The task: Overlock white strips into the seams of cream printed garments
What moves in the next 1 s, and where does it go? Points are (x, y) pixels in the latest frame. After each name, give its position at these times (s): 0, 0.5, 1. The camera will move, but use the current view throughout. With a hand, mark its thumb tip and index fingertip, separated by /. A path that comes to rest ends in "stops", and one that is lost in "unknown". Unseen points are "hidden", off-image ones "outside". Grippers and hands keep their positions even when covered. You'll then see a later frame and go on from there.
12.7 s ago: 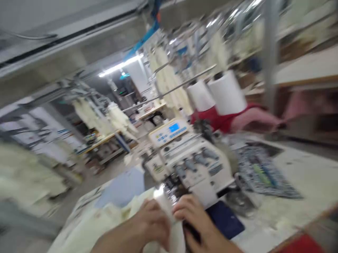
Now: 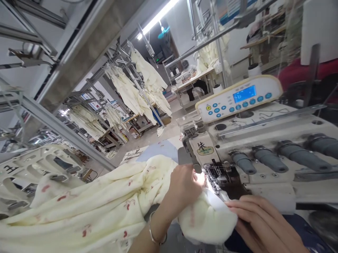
cream printed fleece garment: (121, 200) (125, 194) (109, 194)
white fabric strip: (214, 199) (212, 196) (207, 191)
left hand: (200, 177)/(194, 183) (196, 195)/(199, 177) (185, 194)/(188, 195)

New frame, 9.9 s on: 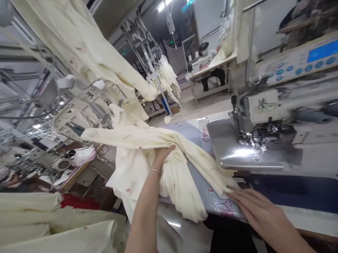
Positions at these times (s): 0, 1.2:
cream printed fleece garment: (156, 155) (161, 178)
left hand: (175, 144)/(172, 141) (205, 191)/(205, 182)
right hand: (237, 201)/(229, 193) (273, 209)/(264, 191)

